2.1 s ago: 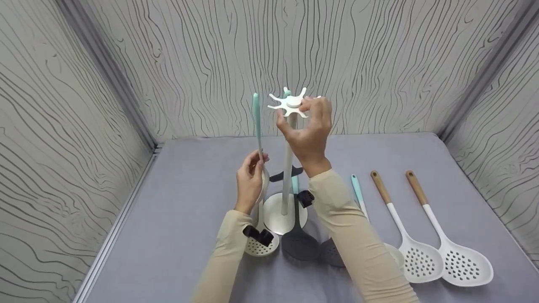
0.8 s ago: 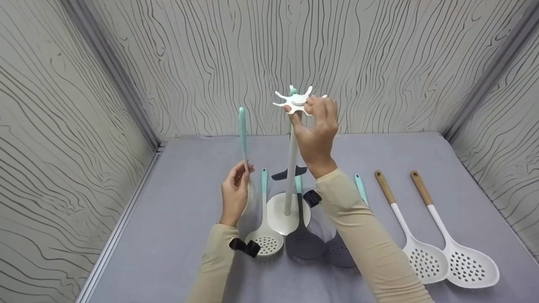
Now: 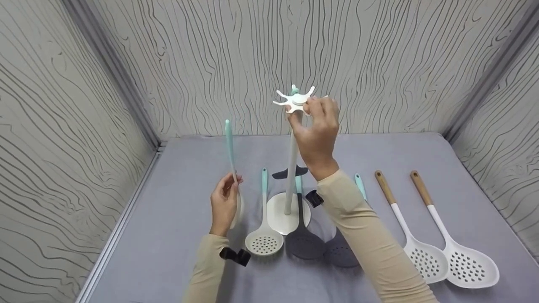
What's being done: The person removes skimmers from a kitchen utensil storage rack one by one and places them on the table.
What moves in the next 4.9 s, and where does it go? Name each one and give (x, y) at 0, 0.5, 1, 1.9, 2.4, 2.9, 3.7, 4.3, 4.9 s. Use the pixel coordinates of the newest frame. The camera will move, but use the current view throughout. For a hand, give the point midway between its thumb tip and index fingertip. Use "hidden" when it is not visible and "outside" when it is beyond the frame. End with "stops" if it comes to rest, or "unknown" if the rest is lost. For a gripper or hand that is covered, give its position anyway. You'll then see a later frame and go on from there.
white skimmer with teal handle: (235, 177) (231, 179) (231, 185) (230, 189) (230, 192) (231, 193) (234, 200) (237, 204) (237, 206)
left hand: (244, 184) (241, 188) (241, 193) (239, 196) (241, 199) (240, 200) (242, 204) (245, 208) (244, 209)
right hand: (304, 114) (307, 118) (311, 130) (318, 114) (316, 112) (319, 114) (322, 110) (322, 107) (323, 105)

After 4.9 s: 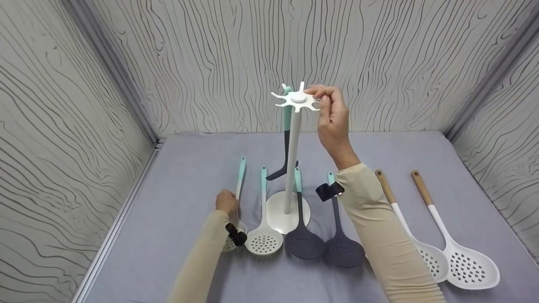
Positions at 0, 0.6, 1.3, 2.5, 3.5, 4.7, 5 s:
left hand: (243, 207) (240, 211) (239, 212) (238, 213) (257, 208) (272, 226) (262, 223)
right hand: (325, 105) (325, 105) (324, 106) (316, 111) (317, 110) (315, 113) (322, 126)

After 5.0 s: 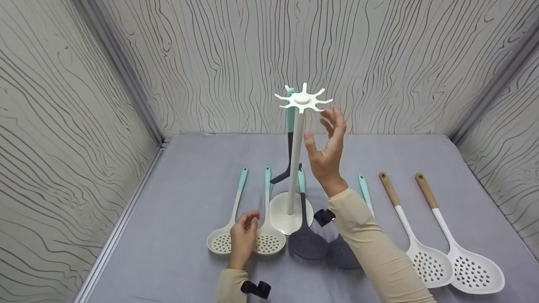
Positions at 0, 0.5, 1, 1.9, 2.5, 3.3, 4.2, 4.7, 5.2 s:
left hand: (264, 223) (256, 216) (257, 219) (256, 221) (257, 221) (259, 222) (259, 222) (260, 221) (267, 217)
right hand: (325, 128) (300, 149) (296, 159) (294, 157) (294, 158) (308, 143) (306, 118) stops

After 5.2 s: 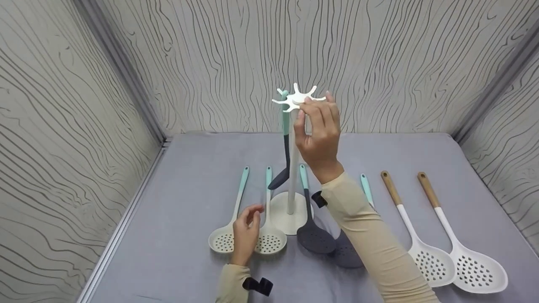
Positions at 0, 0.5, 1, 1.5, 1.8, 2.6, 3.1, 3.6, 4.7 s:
left hand: (268, 216) (273, 208) (276, 201) (280, 192) (282, 185) (287, 170) (291, 163) stops

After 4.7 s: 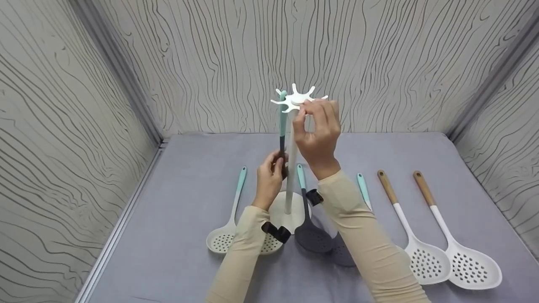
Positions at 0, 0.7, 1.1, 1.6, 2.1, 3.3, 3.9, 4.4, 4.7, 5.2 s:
dark gray skimmer with teal handle: (282, 141) (279, 141) (277, 141) (273, 138) (271, 139) (266, 158) (254, 162) (244, 161) (236, 163) (224, 165)
left hand: (291, 162) (287, 162) (284, 162) (281, 159) (281, 161) (276, 172) (265, 174) (254, 171) (246, 172) (235, 174)

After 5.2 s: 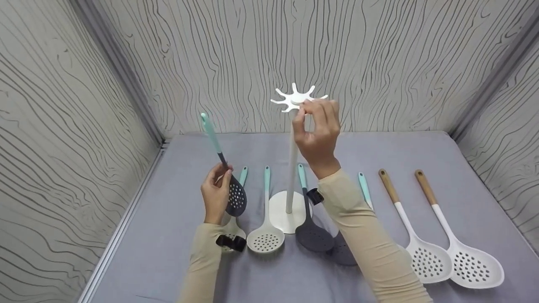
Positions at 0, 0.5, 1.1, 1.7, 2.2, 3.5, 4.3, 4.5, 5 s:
dark gray skimmer with teal handle: (225, 165) (218, 169) (210, 174) (204, 178) (198, 180) (198, 185) (199, 189) (200, 190) (203, 193)
left hand: (236, 174) (228, 177) (221, 182) (213, 187) (208, 187) (205, 194) (207, 197) stops

